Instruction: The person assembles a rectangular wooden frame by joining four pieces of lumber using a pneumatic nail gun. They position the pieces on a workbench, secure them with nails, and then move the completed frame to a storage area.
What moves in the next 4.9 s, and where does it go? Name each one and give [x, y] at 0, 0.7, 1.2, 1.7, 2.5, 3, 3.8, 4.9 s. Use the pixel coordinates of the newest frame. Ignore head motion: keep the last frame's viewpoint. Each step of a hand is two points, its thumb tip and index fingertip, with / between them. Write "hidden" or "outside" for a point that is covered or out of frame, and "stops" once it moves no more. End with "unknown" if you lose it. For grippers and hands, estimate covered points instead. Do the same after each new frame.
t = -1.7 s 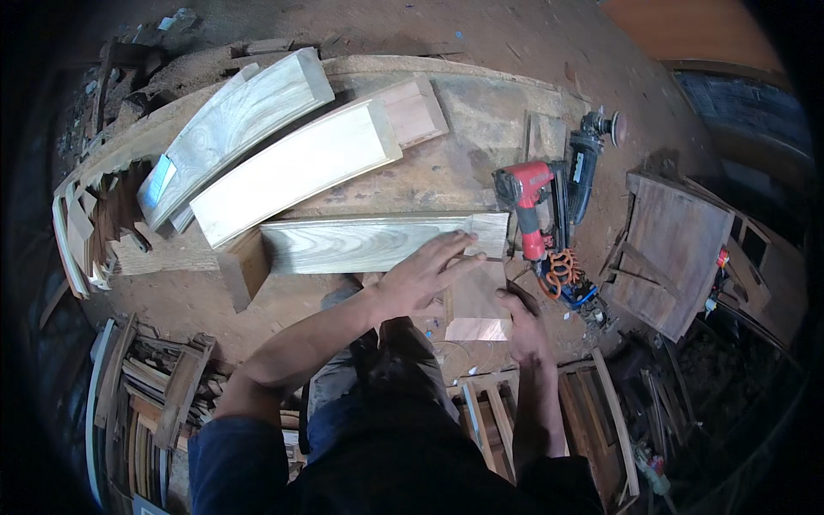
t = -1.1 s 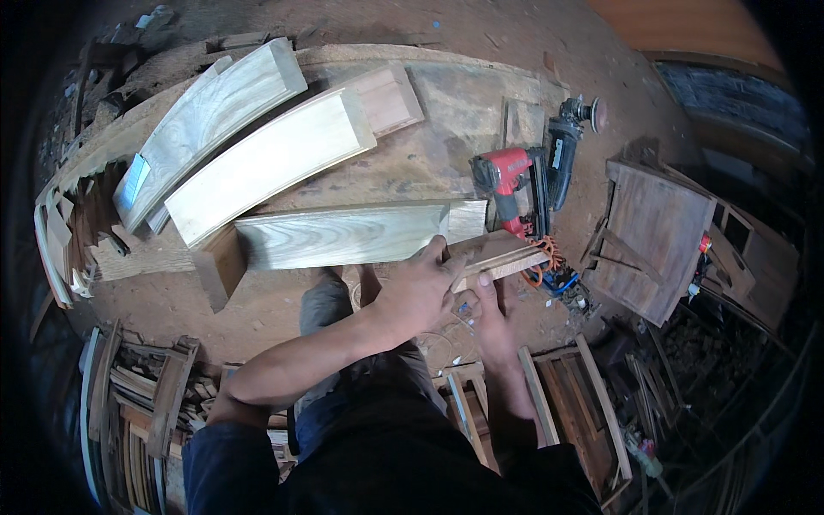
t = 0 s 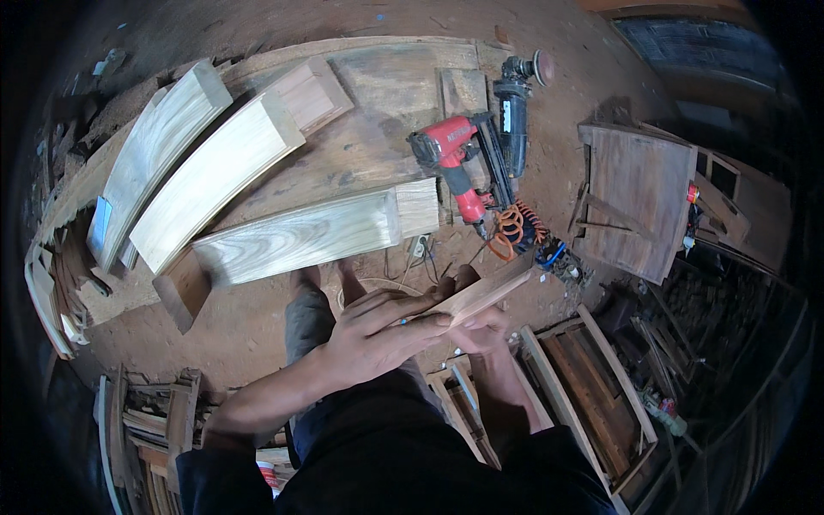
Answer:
short reddish wooden block: [487, 291] [457, 249] [405, 234] [412, 232] [408, 232] [395, 233] hidden [362, 226]
grey-grained board with end block (frame): [300, 239] [300, 239] [286, 242] [290, 241] [288, 241] [283, 237] hidden [259, 238]
red pneumatic nail gun: [456, 157] [456, 157] [456, 157] [456, 157] [456, 157] [456, 157] [479, 158] [468, 212]
left hand: [431, 344]/[448, 319] [401, 277]/[391, 248] [383, 246]/[383, 181] [390, 247]/[392, 183] [393, 242]/[392, 182] [382, 232]/[388, 183] unknown
right hand: [472, 324]/[455, 288] [439, 290]/[438, 266] [387, 249]/[403, 231] [393, 259]/[402, 236] [390, 254]/[400, 235] [384, 259]/[401, 226] [474, 213]/[503, 168] [460, 231]/[455, 234]

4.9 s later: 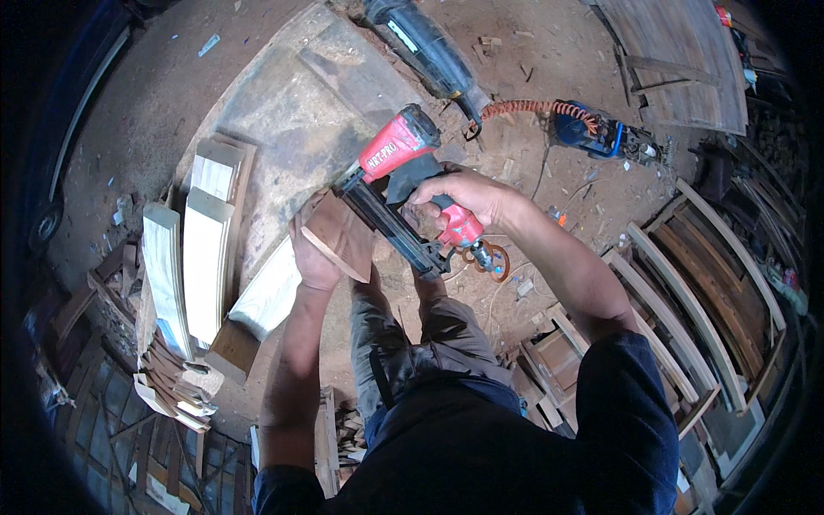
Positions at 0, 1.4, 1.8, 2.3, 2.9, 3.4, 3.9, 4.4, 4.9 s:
short reddish wooden block: [340, 234] [338, 236] [337, 235] [334, 236] [332, 236] [331, 236] [330, 235] [326, 234] [301, 240]
grey-grained board with end block (frame): [274, 285] [274, 287] [274, 287] [273, 288] [271, 288] [271, 288] [272, 288] [268, 288] [258, 312]
red pneumatic nail gun: [409, 174] [414, 182] [420, 179] [418, 187] [425, 191] [429, 198] [434, 207] [439, 205] [367, 112]
left hand: [355, 235]/[333, 197] [349, 228]/[339, 198] [315, 226]/[325, 201] [332, 231]/[326, 206] [335, 233]/[322, 209] [344, 233]/[331, 206] [355, 238]/[338, 210] [360, 245]/[343, 214] [354, 265]/[320, 219]
right hand: [415, 198]/[417, 202] [423, 204]/[432, 211] [428, 203]/[438, 209] [428, 213]/[438, 218] [435, 220]/[440, 225] [439, 227]/[444, 232] [445, 235]/[447, 239] [449, 233]/[451, 233] [379, 167]/[386, 102]

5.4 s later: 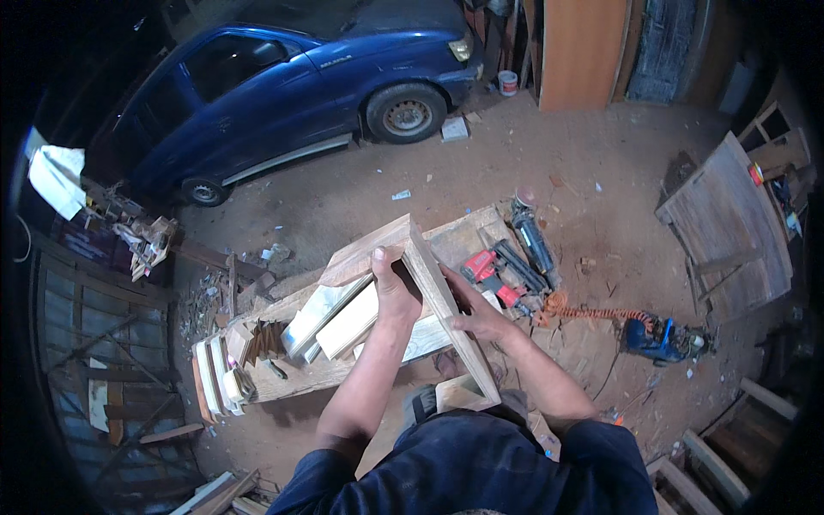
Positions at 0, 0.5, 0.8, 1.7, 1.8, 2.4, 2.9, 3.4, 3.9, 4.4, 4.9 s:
short reddish wooden block: [367, 252] [437, 238] [604, 246] [562, 215] [557, 212] [579, 212] [566, 153] [360, 222] [365, 254] [369, 275] [403, 272]
grey-grained board with end block (frame): [449, 313] [508, 312] [609, 351] [523, 343] [519, 342] [549, 346] [538, 311] [432, 269] [392, 310] [411, 302] [473, 313]
pale cream wooden plank: [350, 322] [350, 322] [350, 322] [350, 322] [350, 322] [350, 322] [350, 322] [350, 322] [350, 322] [350, 322] [382, 292]
left hand: [371, 254]/[414, 231] [452, 276]/[444, 236] [437, 347]/[423, 335] [394, 367]/[382, 346] [403, 366]/[392, 338] [400, 363]/[393, 334] [399, 365]/[394, 332] [413, 344]/[404, 316] [345, 301]/[366, 289] [389, 318]/[405, 315] [381, 326]/[374, 294]
right hand: [447, 325]/[441, 269] [496, 339]/[518, 259] [600, 349]/[635, 303] [546, 323]/[548, 305] [539, 320]/[542, 298] [560, 343]/[566, 310] [531, 283]/[573, 263] [423, 303]/[461, 221] [444, 285]/[487, 242] [434, 359]/[448, 292] [480, 368]/[516, 305]

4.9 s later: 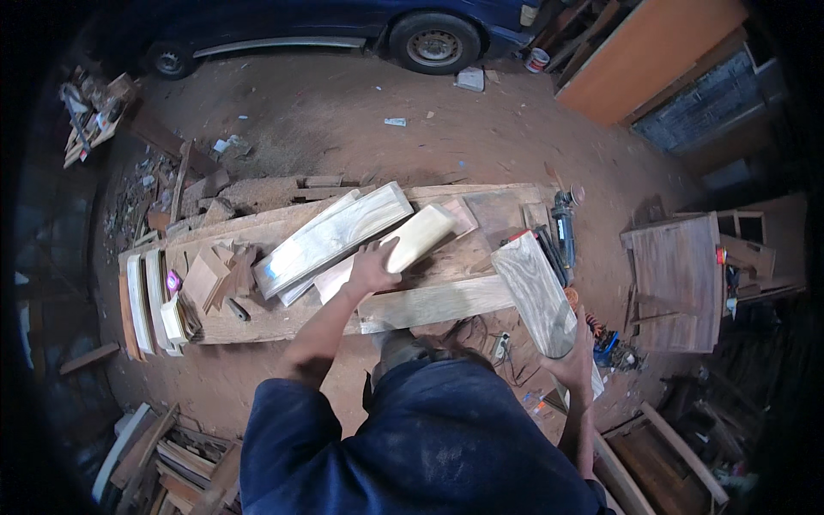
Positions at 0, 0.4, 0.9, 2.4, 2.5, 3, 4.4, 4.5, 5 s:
short reddish wooden block: [483, 239] [511, 245] hidden [506, 257] [508, 249] [501, 232] [500, 254] [503, 280] [522, 321]
grey-grained board with end block (frame): [541, 303] [554, 298] [551, 301] [571, 270] [574, 268] [583, 265] [567, 281] [576, 305] [614, 329]
pale cream wooden plank: [412, 241] [381, 247] [380, 257] [434, 313] [440, 318] [455, 332] [460, 324] [458, 322] [450, 317]
left hand: [402, 280]/[398, 239] [358, 243]/[393, 236] [347, 251]/[397, 234] [450, 310]/[408, 299] [458, 315]/[415, 301] [479, 333]/[447, 313] [458, 320]/[444, 306] [452, 318]/[442, 305] [451, 315]/[441, 303]
right hand: [540, 359]/[585, 308] [546, 359]/[596, 313] [548, 358]/[591, 306] [591, 319]/[604, 259] [594, 318]/[600, 258] [606, 316]/[591, 255] [595, 323]/[623, 277] [609, 315]/[641, 296] [637, 317]/[661, 321]

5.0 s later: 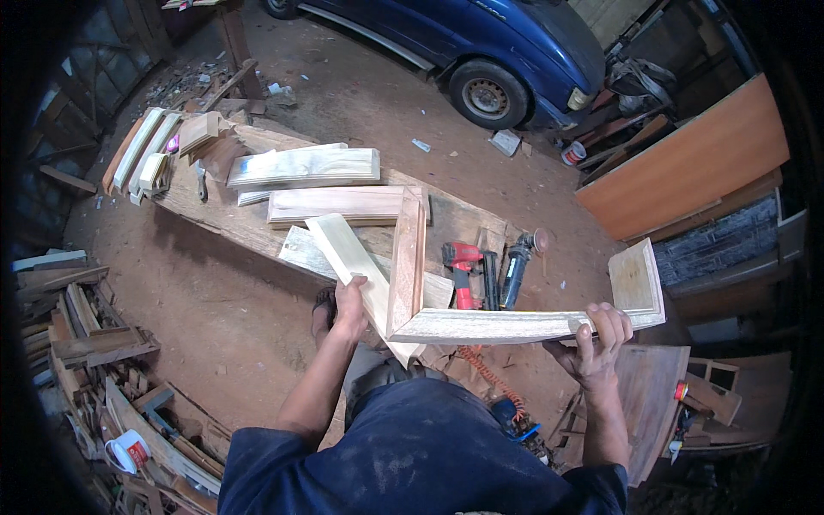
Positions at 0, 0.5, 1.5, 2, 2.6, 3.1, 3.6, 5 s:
short reddish wooden block: [408, 259] [425, 239] [521, 206] [525, 202] [540, 210] [545, 222] [516, 223] hidden
grey-grained board with end block (frame): [515, 326] [502, 303] [564, 296] [564, 299] [569, 309] [567, 315] [549, 311] [355, 273]
pale cream wooden plank: [360, 281] [368, 279] [364, 279] [365, 288] [381, 311] [380, 294] [367, 284] [294, 246]
left hand: [363, 281]/[361, 269] [347, 267]/[357, 263] [357, 246]/[379, 263] [361, 250]/[383, 268] [361, 306]/[373, 299] [396, 320]/[387, 285] [398, 294]/[391, 273] [268, 240]/[267, 242]
right hand: [552, 334]/[578, 325] [539, 347]/[580, 298] [544, 363]/[584, 309] [547, 357]/[578, 308] [549, 359]/[582, 318] [544, 367]/[582, 328] [524, 360]/[566, 322] [386, 308]/[387, 247]

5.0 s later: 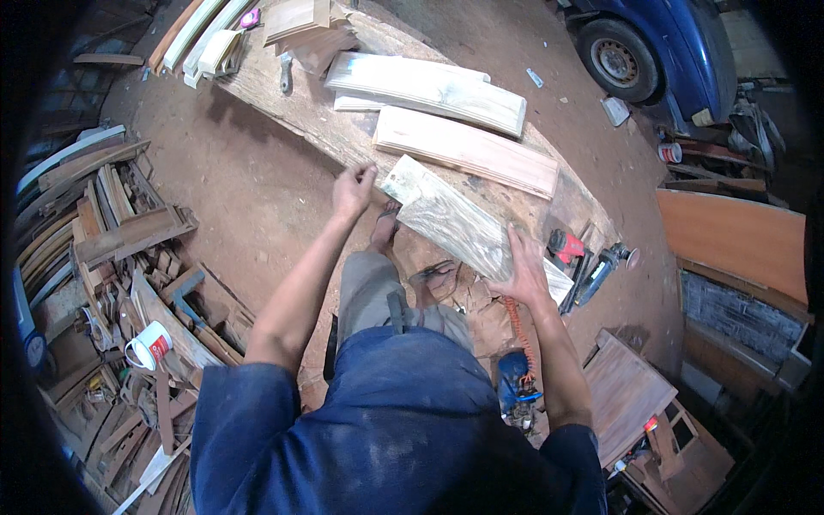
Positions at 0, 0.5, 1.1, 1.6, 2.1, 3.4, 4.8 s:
grey-grained board with end block (frame): [470, 237] [472, 237] [481, 247] [461, 244] [486, 233] [497, 263] [505, 245]
left hand: [375, 167]/[371, 165] [395, 177]/[386, 177] [366, 171]/[363, 180] [425, 135]/[419, 149] [565, 234]/[539, 231] [561, 278]/[561, 268] [552, 267]/[549, 252]
right hand: [489, 284]/[515, 225] [491, 285]/[517, 234] [508, 291]/[551, 276] [504, 308]/[509, 305] [501, 268]/[506, 279] [507, 270]/[506, 281] [506, 268]/[513, 281]

